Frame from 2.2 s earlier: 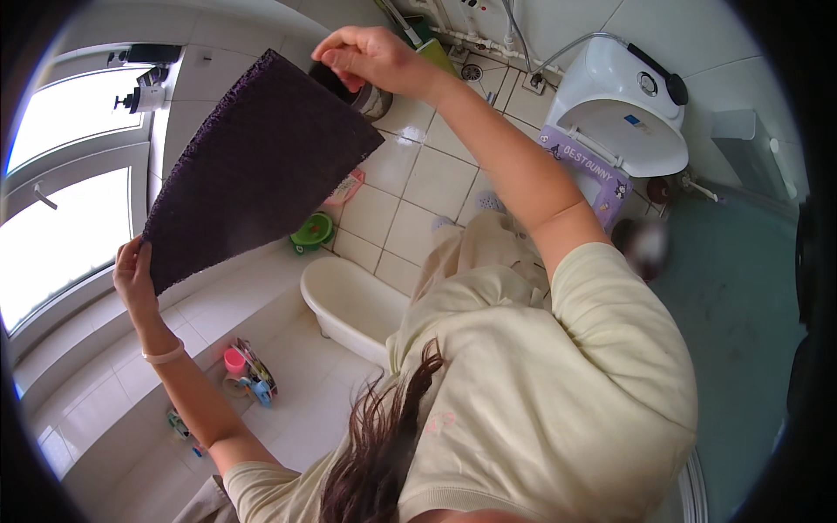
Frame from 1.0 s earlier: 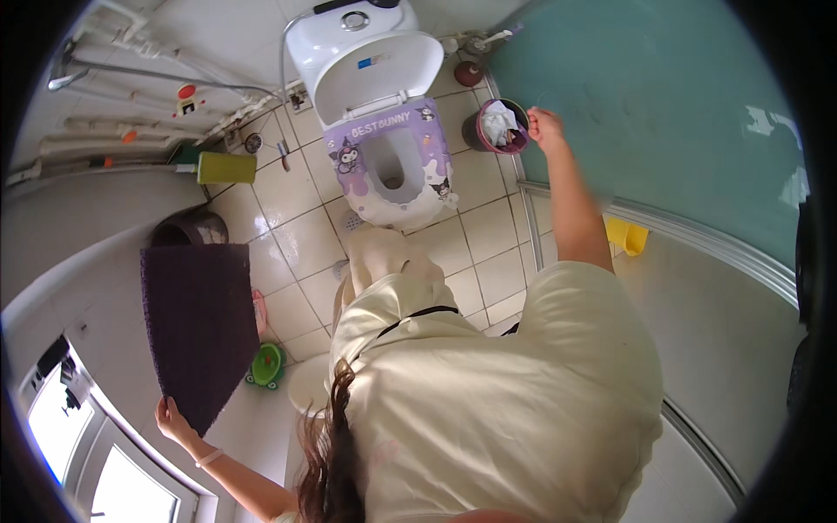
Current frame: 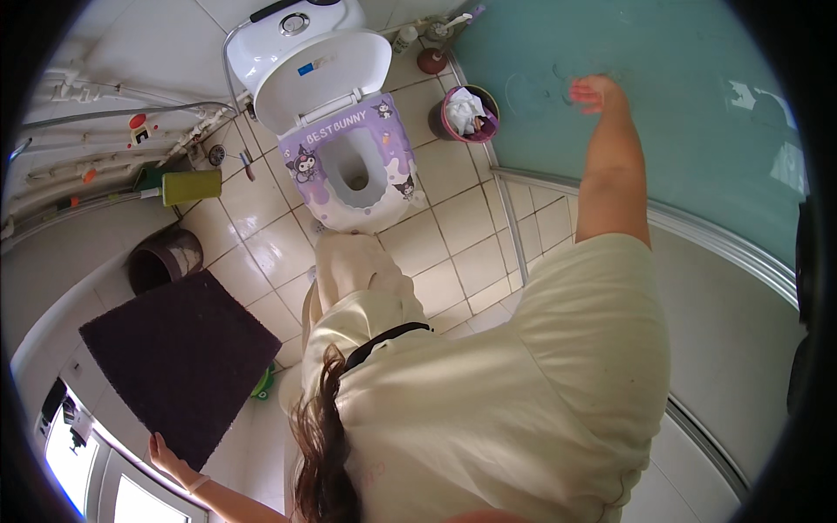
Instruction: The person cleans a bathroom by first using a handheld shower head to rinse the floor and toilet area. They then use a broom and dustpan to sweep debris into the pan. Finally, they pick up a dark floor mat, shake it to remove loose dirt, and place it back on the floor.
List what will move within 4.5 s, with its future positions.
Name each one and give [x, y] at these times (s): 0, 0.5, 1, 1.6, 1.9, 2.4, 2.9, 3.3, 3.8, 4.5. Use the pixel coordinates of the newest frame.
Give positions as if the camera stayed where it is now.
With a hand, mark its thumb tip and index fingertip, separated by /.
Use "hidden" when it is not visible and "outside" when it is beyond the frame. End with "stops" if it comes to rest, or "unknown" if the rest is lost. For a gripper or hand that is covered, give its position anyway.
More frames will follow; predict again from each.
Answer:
dark purple floor mat: [183, 362] [191, 375] [171, 387] [148, 439] [148, 453] [149, 465] [145, 462] [157, 472] [157, 469] [151, 442]
left hand: [155, 434]/[153, 432] [168, 442]/[165, 439] [167, 472]/[163, 471] outside unknown
right hand: [569, 79]/[574, 89] [570, 70]/[567, 72] [451, 107]/[450, 89] [181, 296]/[155, 291] [192, 320]/[171, 323] [162, 246]/[167, 242] [178, 290]/[164, 292] [169, 308]/[174, 299] [178, 339]/[179, 339] [159, 312]/[156, 310]

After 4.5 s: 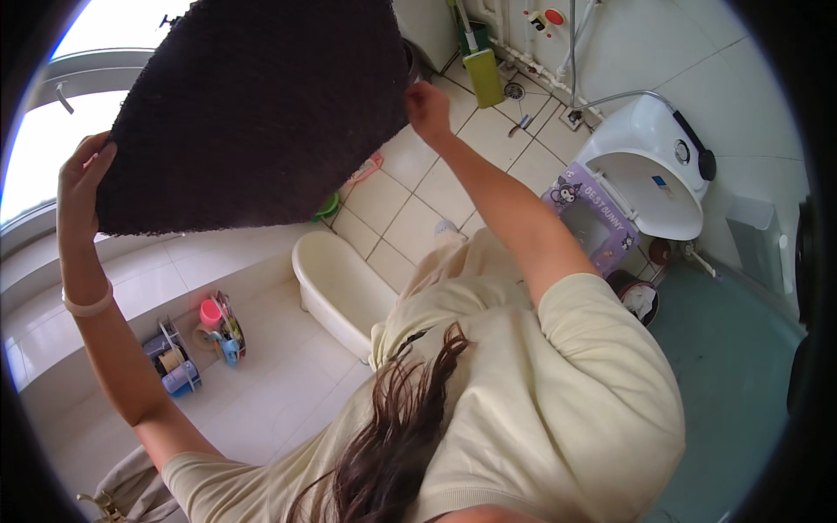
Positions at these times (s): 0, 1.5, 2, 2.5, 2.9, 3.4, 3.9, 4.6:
dark purple floor mat: [268, 118] [251, 155] [272, 154] [294, 133] [305, 135] [338, 127] [367, 135] [390, 179]
left hand: [110, 147]/[119, 136] [113, 167]/[121, 157] [193, 123]/[194, 117] [238, 101]/[236, 97] [230, 80]/[230, 75] [264, 120]/[259, 113] [311, 135]/[306, 130] [353, 157]/[349, 150]
right hand: [414, 96]/[414, 91] [374, 73]/[379, 70] [340, 156]/[330, 143] [296, 226]/[293, 223] [436, 162]/[428, 139] [477, 128]/[476, 119] [553, 234]/[555, 232] [492, 381]/[493, 381]

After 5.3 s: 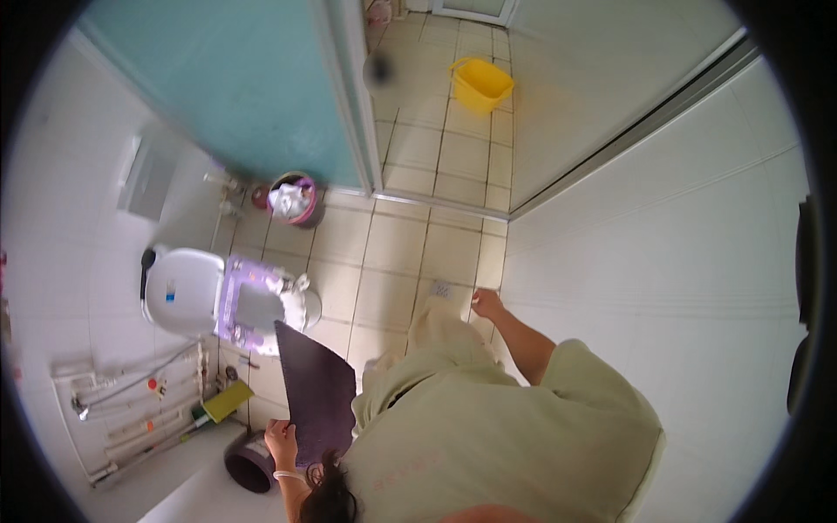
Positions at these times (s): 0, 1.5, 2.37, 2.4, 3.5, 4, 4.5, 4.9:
dark purple floor mat: [318, 392] [417, 51] [350, 51] [349, 49] [392, 15] outside outside outside
blue broom with metal handle: hidden outside outside outside [459, 3] outside [474, 17] [454, 4]
left hand: [292, 428]/[288, 425] [393, 56]/[392, 56] [361, 50]/[361, 55] [361, 47]/[360, 52] [372, 9]/[371, 10] outside outside outside
right hand: [475, 303]/[477, 301] [541, 138]/[543, 141] outside outside outside outside [489, 9]/[492, 12] outside

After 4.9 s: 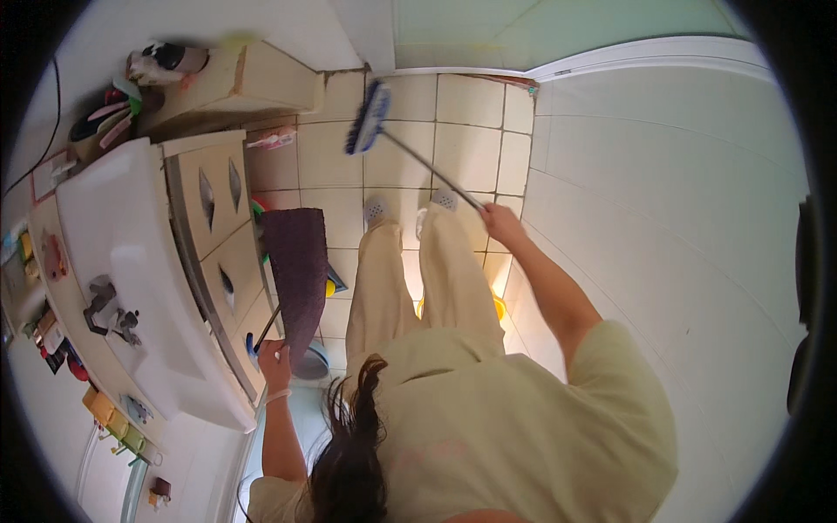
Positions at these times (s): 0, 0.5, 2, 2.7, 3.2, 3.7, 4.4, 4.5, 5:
dark purple floor mat: [297, 268] [332, 236] [352, 227] [346, 227] [346, 226] [349, 226] [337, 238] [334, 239] [316, 243]
blue broom with metal handle: [421, 161] [498, 141] [528, 162] [530, 142] [521, 188] [507, 201] [481, 189] [495, 215] [358, 173]
left hand: [286, 348]/[284, 343] [291, 325]/[289, 319] [305, 313]/[303, 309] [311, 310]/[307, 305] [309, 309]/[307, 304] [299, 306]/[297, 301] [287, 311]/[287, 307] [286, 313]/[285, 309] [272, 321]/[270, 317]
right hand: [482, 211]/[485, 213] [541, 181]/[544, 185] [546, 206]/[538, 213] [546, 197]/[538, 200] [534, 240]/[526, 245] [511, 251]/[504, 255] [491, 236]/[489, 244] [507, 274]/[506, 278] [410, 209]/[413, 210]

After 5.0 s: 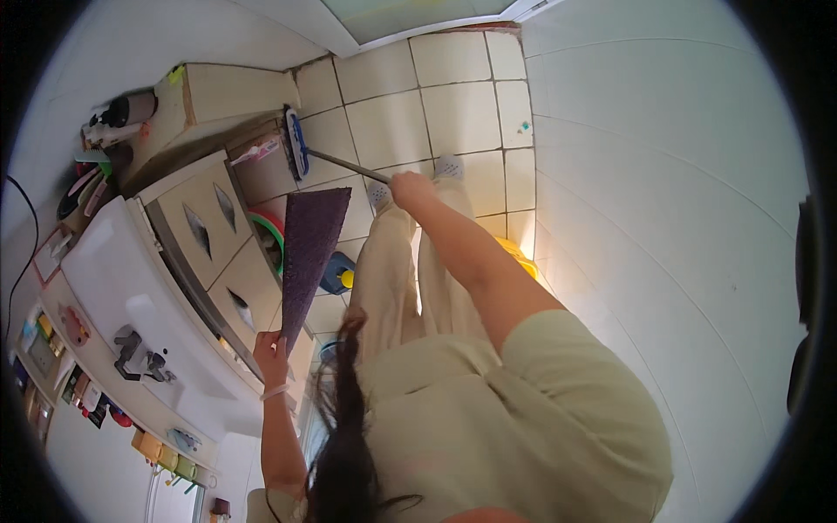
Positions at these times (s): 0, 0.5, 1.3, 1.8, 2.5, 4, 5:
dark purple floor mat: [310, 248] [299, 260] [283, 246] [303, 167] [361, 115] [430, 87] [430, 87]
blue broom with metal handle: [343, 163] [523, 169] [479, 172] [539, 188] [541, 194] [559, 202] [490, 171]
left hand: [281, 337]/[280, 333] [276, 342]/[274, 337] [262, 320]/[259, 316] [260, 257]/[257, 252] [384, 147]/[377, 140] [312, 271]/[310, 271] [346, 339]/[346, 339]
right hand: [403, 188]/[408, 188] [556, 228]/[560, 230] [531, 217]/[537, 219] [567, 264]/[567, 262] [562, 272]/[561, 273] [579, 273]/[577, 274] [548, 236]/[551, 236]

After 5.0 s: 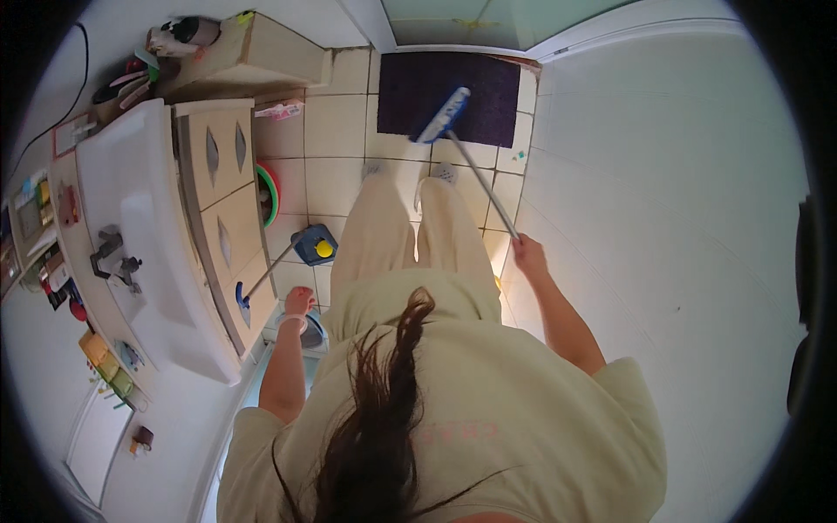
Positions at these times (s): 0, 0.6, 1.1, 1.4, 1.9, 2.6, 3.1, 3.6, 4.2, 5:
blue broom with metal handle: [476, 173] [373, 195] [490, 229] [502, 234] [506, 223] [502, 235] [500, 247] [349, 289] [312, 344] [291, 311]
dark blue long-handled dustpan: [314, 245] [314, 245] [314, 245] [314, 245] [314, 245] [314, 245] [314, 245] [314, 245] [309, 248] [345, 203]
left hand: [311, 289]/[311, 290] [258, 288]/[259, 286] [280, 287]/[281, 286] [306, 304]/[306, 302] [309, 318]/[309, 318] [302, 324]/[302, 323] [304, 315]/[304, 313] [370, 306]/[368, 304] [325, 370]/[326, 374] [289, 347]/[290, 351]
right hand: [513, 239]/[516, 241] [404, 239]/[410, 243] [512, 272]/[517, 274] [522, 277]/[523, 280] [522, 274]/[518, 279] [510, 290]/[505, 294] [502, 293]/[499, 299] [348, 366]/[354, 363] [241, 312]/[237, 305] [375, 306]/[381, 297]

